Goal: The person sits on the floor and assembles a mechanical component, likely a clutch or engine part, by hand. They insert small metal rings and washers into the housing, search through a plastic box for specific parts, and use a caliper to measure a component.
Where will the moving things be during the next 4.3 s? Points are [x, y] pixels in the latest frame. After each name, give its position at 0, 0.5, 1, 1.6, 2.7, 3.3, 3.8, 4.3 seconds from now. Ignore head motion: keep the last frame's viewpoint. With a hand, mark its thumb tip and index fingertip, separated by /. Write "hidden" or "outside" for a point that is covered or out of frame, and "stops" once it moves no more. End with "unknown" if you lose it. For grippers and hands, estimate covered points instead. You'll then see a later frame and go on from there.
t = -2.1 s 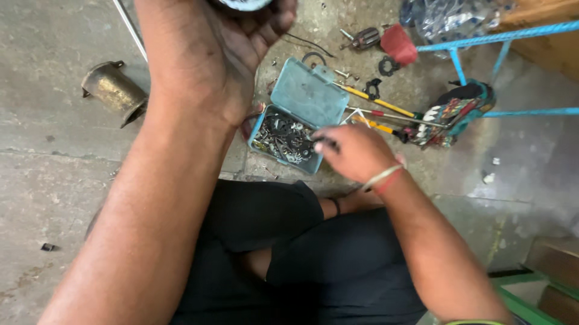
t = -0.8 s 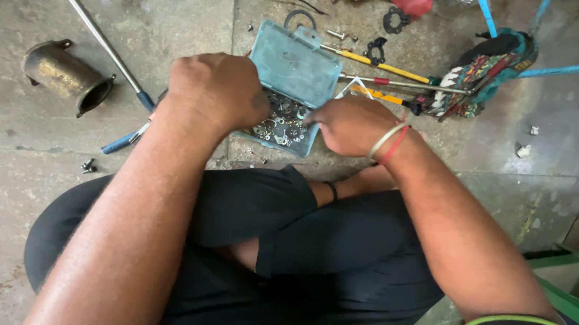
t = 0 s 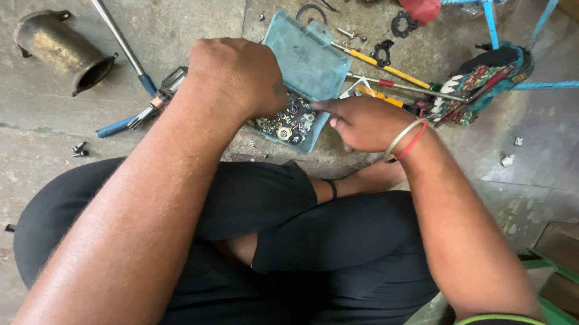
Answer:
left hand: [273, 95]/[253, 77] [267, 95]/[250, 80] [269, 92]/[251, 76] [264, 97]/[247, 81] [256, 93]/[242, 82] [273, 93]/[250, 79] [273, 103]/[254, 82] [277, 105]/[252, 79]
right hand: [333, 125]/[313, 114] [324, 127]/[301, 110] [322, 123]/[302, 107] [308, 132]/[277, 120] [292, 132]/[283, 132] [295, 119]/[293, 118] [307, 128]/[292, 123] [298, 126]/[281, 118]

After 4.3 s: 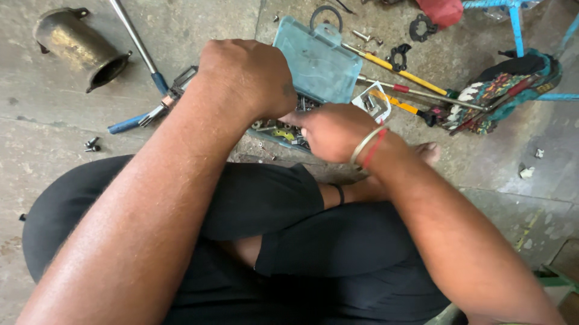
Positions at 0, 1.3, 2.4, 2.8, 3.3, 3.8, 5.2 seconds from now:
left hand: [288, 107]/[264, 80] [285, 105]/[263, 84] [285, 104]/[264, 81] [284, 95]/[267, 79] [284, 96]/[266, 77] [282, 90]/[266, 75] [277, 90]/[263, 76]
right hand: [308, 129]/[291, 120] [303, 125]/[302, 123] [326, 129]/[300, 119] [331, 124]/[314, 114] [325, 132]/[303, 113] [334, 127]/[314, 111] [327, 145]/[298, 136]

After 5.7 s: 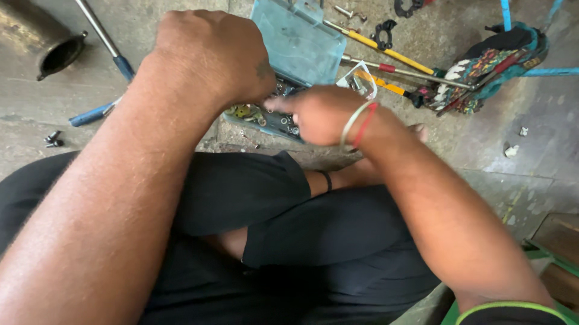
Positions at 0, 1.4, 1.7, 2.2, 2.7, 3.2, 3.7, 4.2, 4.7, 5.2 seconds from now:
left hand: [258, 84]/[236, 61] [259, 75]/[240, 58] [257, 74]/[239, 57] [258, 74]/[240, 58] [258, 69]/[241, 57] [254, 72]/[239, 57] [252, 70]/[234, 55] [258, 73]/[239, 57] [275, 63]/[259, 48] [294, 30]/[280, 17]
right hand: [308, 122]/[278, 112] [327, 111]/[314, 103] [325, 106]/[303, 99] [326, 110]/[315, 106] [332, 105]/[311, 104] [320, 128]/[300, 127] [321, 127]/[303, 128] [305, 120]/[294, 117] [306, 120]/[309, 120] [331, 97]/[336, 91]

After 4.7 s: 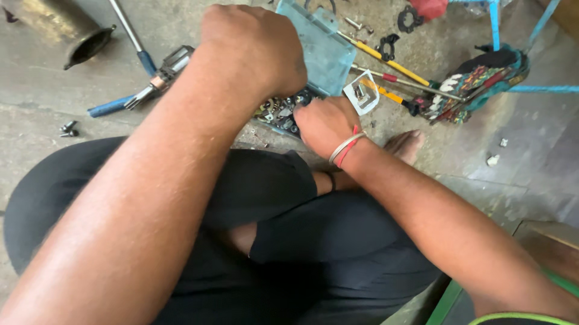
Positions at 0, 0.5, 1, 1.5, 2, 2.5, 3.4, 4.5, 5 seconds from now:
round metal motor end cap: hidden hidden [314, 48] [341, 59] [356, 80] [351, 92] [354, 88] [360, 99] [372, 100]
black notched insulating washer: hidden [346, 92] [329, 97] [387, 82] [381, 83] [425, 78] [398, 95] [371, 86] [443, 76]
left hand: [286, 67]/[271, 52] [309, 37]/[295, 25] outside/[350, 18] outside/[376, 10] [367, 8]/[387, 54] [371, 22]/[396, 70] [368, 20]/[388, 65] [381, 33]/[387, 77] [398, 17]/[410, 78]
right hand: [308, 123]/[310, 123] [338, 102]/[343, 96] [338, 105]/[328, 91] [401, 77]/[388, 76] [393, 79]/[402, 68] [434, 79]/[429, 60] [394, 106]/[416, 83] [381, 92]/[390, 85] [445, 79]/[463, 73]

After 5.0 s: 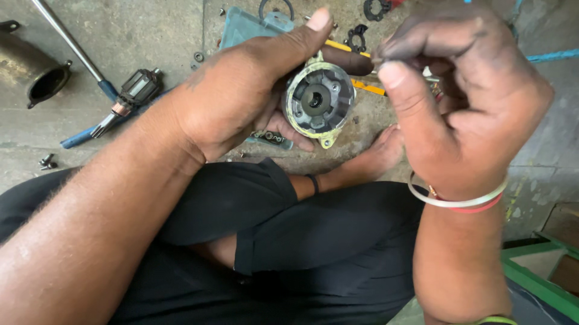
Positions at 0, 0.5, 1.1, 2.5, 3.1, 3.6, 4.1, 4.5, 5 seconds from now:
round metal motor end cap: [319, 99] [312, 91] [299, 63] [329, 97] [334, 113] [339, 123] [342, 108] [332, 102] [348, 93]
black notched insulating washer: [384, 65] [400, 57] [403, 56] [335, 89] [335, 97] [340, 113] [343, 106] [332, 100] [345, 93]
left hand: [319, 11]/[361, 71] [307, 49]/[328, 77] [280, 35]/[300, 58] [323, 11]/[378, 72] [336, 30]/[366, 76] [335, 55]/[370, 79] [341, 71]/[365, 72] [319, 84]/[366, 64] [310, 61]/[365, 48]
right hand: [386, 67]/[404, 58] [407, 63]/[404, 53] [415, 59]/[410, 52] [360, 84]/[361, 73] [354, 105]/[355, 84] [356, 98]/[363, 84] [383, 85]/[390, 74] [376, 92]/[400, 35] [356, 86]/[367, 27]

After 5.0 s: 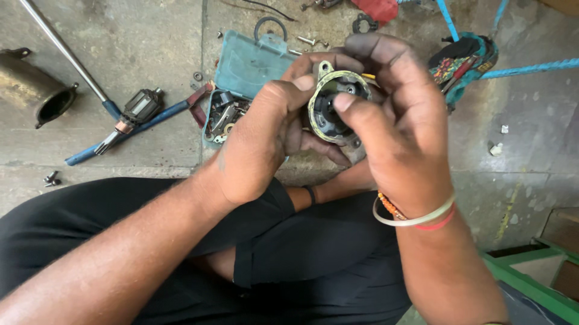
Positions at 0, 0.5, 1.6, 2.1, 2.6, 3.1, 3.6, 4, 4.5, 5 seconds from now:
round metal motor end cap: [339, 107] [338, 114] [344, 122] [344, 128] [339, 130] [344, 123] stops
black notched insulating washer: [337, 107] [339, 113] [340, 121] [341, 127] [337, 128] [340, 120] stops
left hand: [302, 79]/[353, 65] [296, 103]/[346, 76] [303, 114]/[366, 82] [309, 122]/[370, 90] [309, 115]/[353, 87] [312, 105]/[363, 85] [313, 108]/[362, 83] [313, 113]/[363, 86] [312, 115]/[369, 85] [313, 122]/[367, 87]
right hand: [347, 100]/[354, 46] [325, 105]/[340, 57] [348, 107]/[354, 59] [348, 111]/[353, 64] [345, 111]/[350, 65] [348, 112]/[350, 55] [349, 109]/[351, 50] [349, 108]/[351, 52] [345, 109]/[352, 50] [342, 111]/[353, 51]

